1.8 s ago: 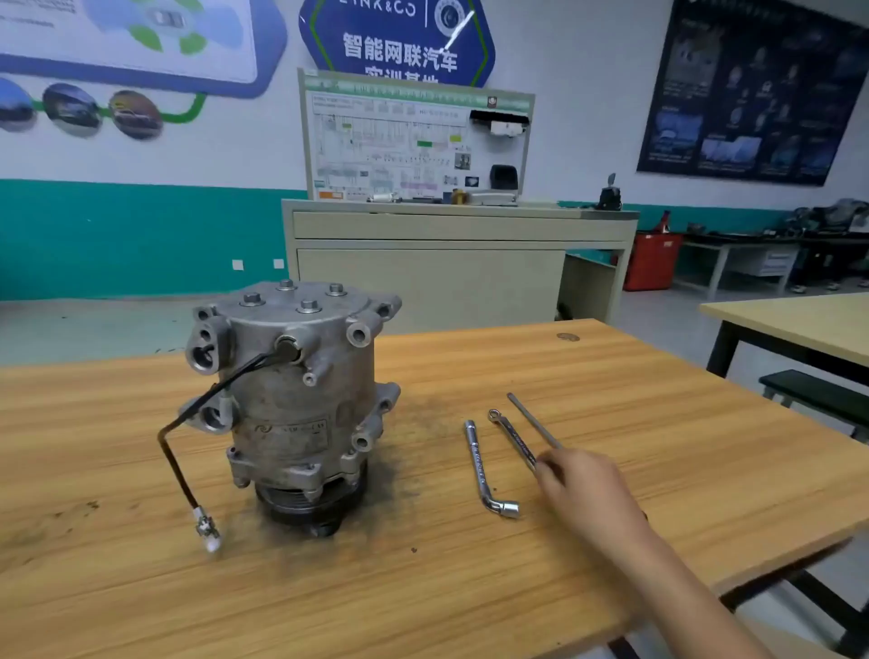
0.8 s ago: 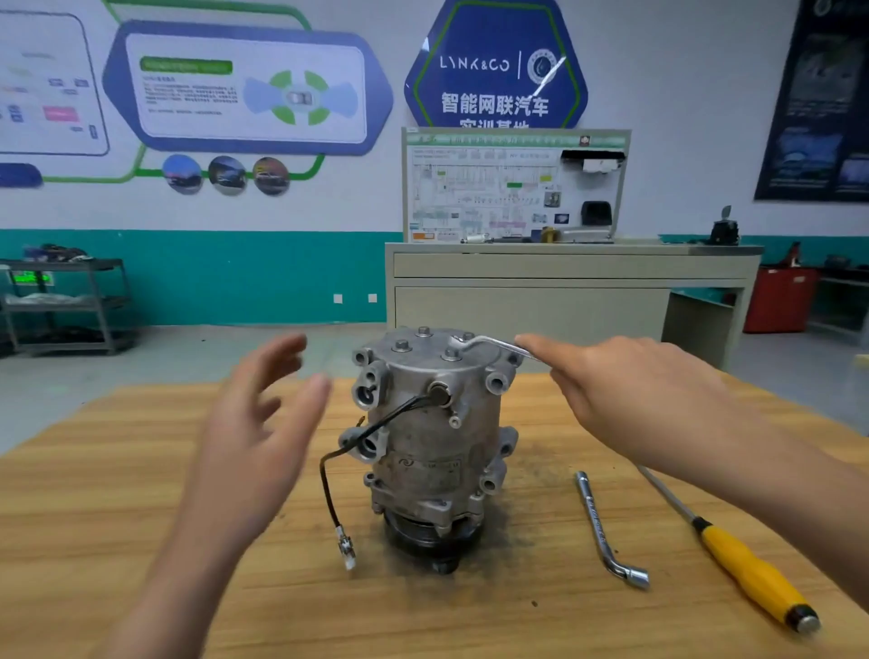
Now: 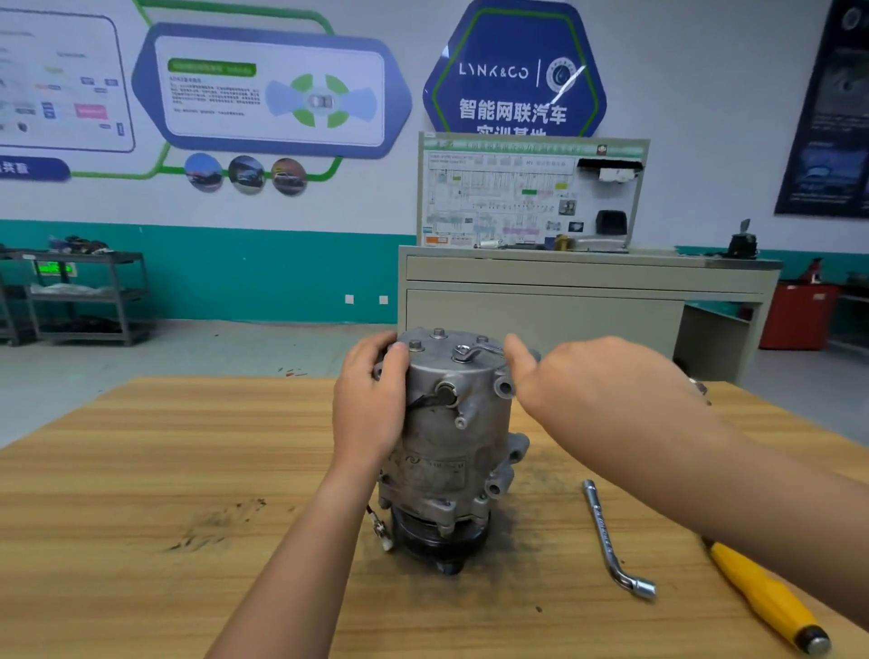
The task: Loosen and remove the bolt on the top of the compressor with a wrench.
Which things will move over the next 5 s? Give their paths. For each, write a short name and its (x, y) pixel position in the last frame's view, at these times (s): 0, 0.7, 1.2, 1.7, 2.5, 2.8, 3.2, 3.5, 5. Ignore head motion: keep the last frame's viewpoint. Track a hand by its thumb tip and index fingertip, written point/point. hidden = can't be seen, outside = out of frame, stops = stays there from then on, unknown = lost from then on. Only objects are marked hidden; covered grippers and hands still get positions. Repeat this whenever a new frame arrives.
silver offset ring wrench: (500, 352) (528, 340) (525, 230) (546, 354) (480, 325) (502, 305) (559, 350) (552, 352) (502, 319)
left hand: (394, 344)/(400, 329) (389, 342)/(406, 328) (400, 341)/(401, 329) (412, 345)/(397, 331) (405, 349)/(396, 330) stops
right hand: (575, 365)/(499, 304) (535, 344)/(545, 346) (515, 240)/(517, 234) (564, 344)/(530, 333) (476, 311)/(464, 300) (496, 298)/(496, 290) (555, 349)/(559, 352) (563, 344)/(545, 337) (507, 302)/(508, 288)

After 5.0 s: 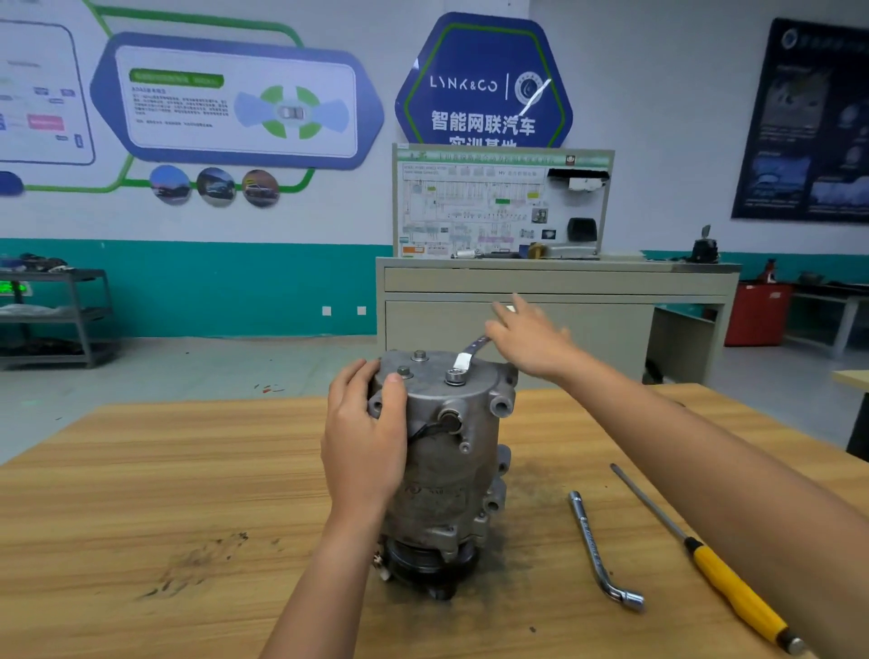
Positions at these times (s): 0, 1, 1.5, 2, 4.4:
silver offset ring wrench: (485, 338) (544, 362) (353, 309) (477, 402) (554, 366)
grey metal compressor: (440, 470) (441, 472) (435, 475) (420, 481) (437, 474)
right hand: (489, 322)/(489, 307) (637, 329)/(615, 335) (363, 323)/(357, 313) (453, 438)/(452, 420) (585, 348)/(574, 343)

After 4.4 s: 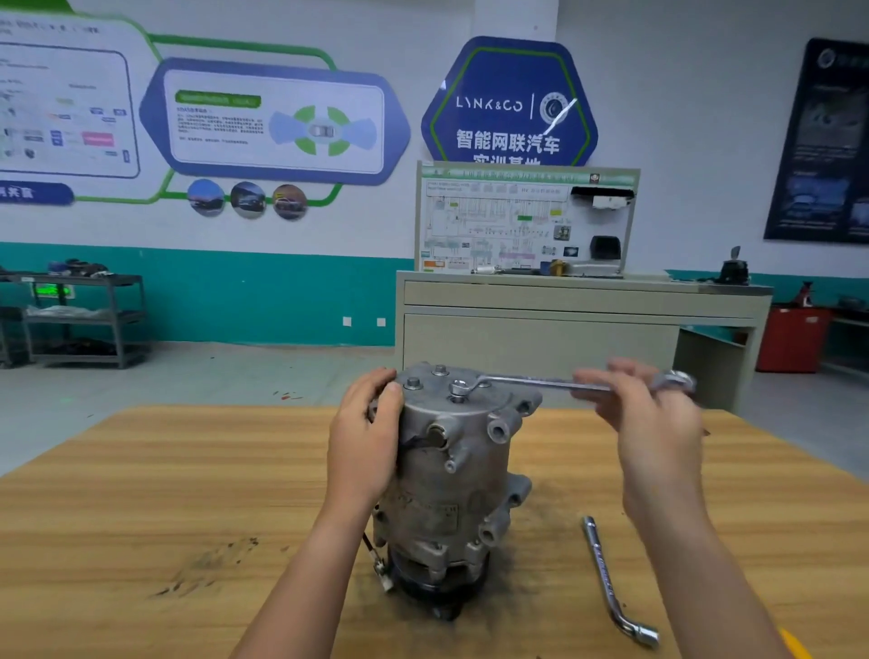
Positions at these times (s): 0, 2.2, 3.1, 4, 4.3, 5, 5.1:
silver offset ring wrench: (566, 386) (556, 366) (526, 418) (412, 390) (567, 405) (416, 381) (399, 378)
steel hex bolt: (458, 394) (464, 391) (460, 383) (454, 373) (451, 380) (442, 381) (441, 381)
grey metal compressor: (445, 489) (445, 488) (446, 488) (476, 467) (445, 488) (439, 495) (442, 506)
left hand: (389, 384)/(401, 368) (393, 385)/(400, 370) (398, 383)/(404, 367) (402, 373)/(417, 361) (392, 383)/(397, 365) (391, 391)/(405, 393) (382, 413)/(394, 404)
right hand: (599, 369)/(587, 364) (629, 331)/(607, 336) (521, 442)/(511, 435) (272, 437)/(276, 407) (641, 392)/(629, 397) (228, 362)/(248, 340) (198, 397)/(212, 378)

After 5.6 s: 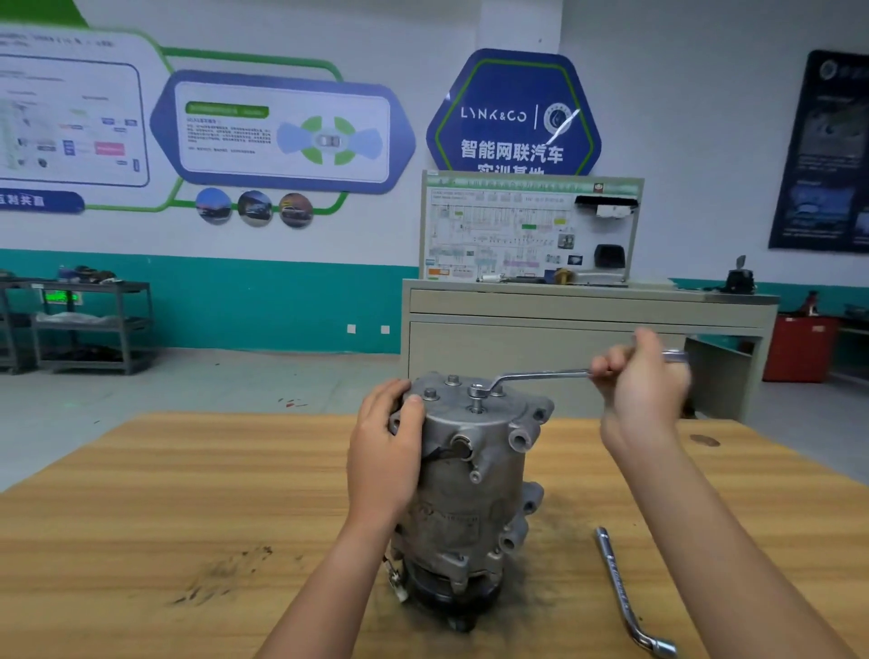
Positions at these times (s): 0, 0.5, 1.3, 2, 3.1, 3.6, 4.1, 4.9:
silver offset ring wrench: (573, 372) (581, 376) (597, 383) (599, 387) (599, 393) (602, 393) (595, 378) (584, 400)
steel hex bolt: (478, 399) (477, 397) (477, 394) (363, 376) (318, 537) stops
left hand: (409, 393)/(413, 375) (413, 390)/(424, 379) (488, 393)/(479, 362) (356, 364)/(350, 353) (433, 383)/(421, 354) (416, 388)/(402, 372) stops
right hand: (633, 334)/(635, 343) (383, 334)/(372, 333) (659, 343)/(646, 358) (657, 362)/(643, 373) (679, 348)/(613, 374) (671, 367)/(640, 387) (675, 337)/(637, 360) (665, 362)/(661, 376)

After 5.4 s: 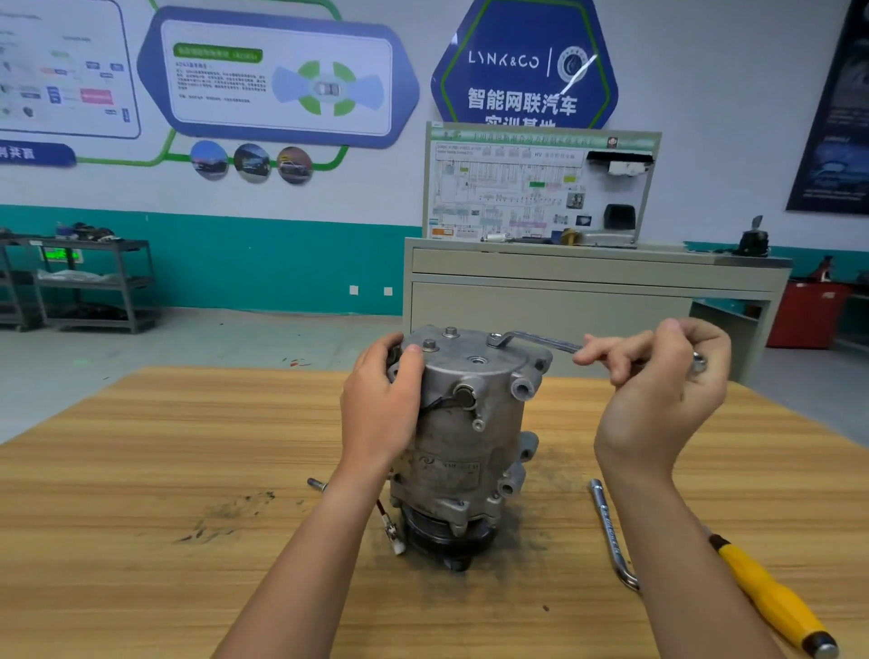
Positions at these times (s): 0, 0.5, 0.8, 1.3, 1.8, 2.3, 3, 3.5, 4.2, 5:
silver offset ring wrench: (584, 349) (584, 333) (506, 317) (514, 315) (522, 314) (460, 335) (381, 280) (590, 329) (494, 330) (336, 328)
grey metal compressor: (459, 446) (460, 445) (458, 445) (452, 443) (458, 447) (502, 380) (456, 447) stops
left hand: (408, 342)/(403, 325) (395, 334)/(421, 322) (398, 336)/(423, 327) (397, 335)/(420, 325) (403, 342)/(415, 329) (397, 365)/(410, 336) (402, 341)/(416, 333) (403, 341)/(412, 327) (402, 346)/(410, 328) (400, 348)/(413, 342)
right hand: (668, 321)/(662, 326) (661, 302)/(647, 297) (499, 288)/(497, 295) (360, 405)/(359, 372) (521, 269)/(536, 284) (307, 451)/(344, 356) (352, 288)/(377, 271) (662, 302)/(652, 293) (474, 369)/(455, 358) (314, 340)/(315, 291)

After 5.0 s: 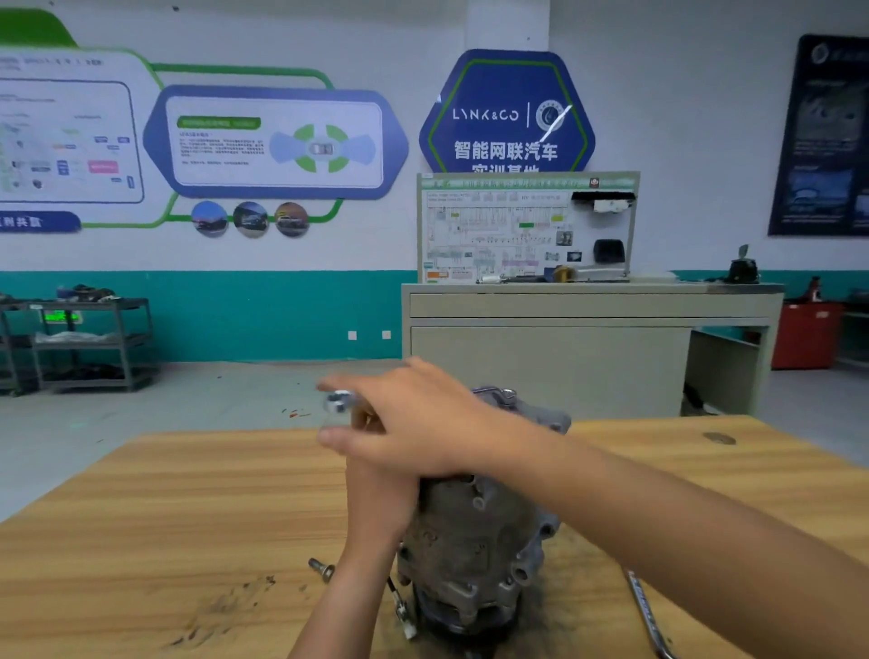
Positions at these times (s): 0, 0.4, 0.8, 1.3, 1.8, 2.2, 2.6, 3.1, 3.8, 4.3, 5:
silver offset ring wrench: (339, 402) (600, 378) (602, 382) (604, 386) (351, 345) (608, 407) (505, 370) (616, 439) (469, 386) (583, 366) (569, 455)
right hand: (317, 419)/(316, 363) (635, 349)/(661, 333) (370, 359)/(376, 327) (687, 355)/(673, 363) (304, 406)/(332, 331) (696, 397)/(655, 388) (431, 317)/(467, 325) (540, 388)/(495, 424) (345, 383)/(319, 363) (624, 329)/(625, 341) (485, 461)/(479, 477)

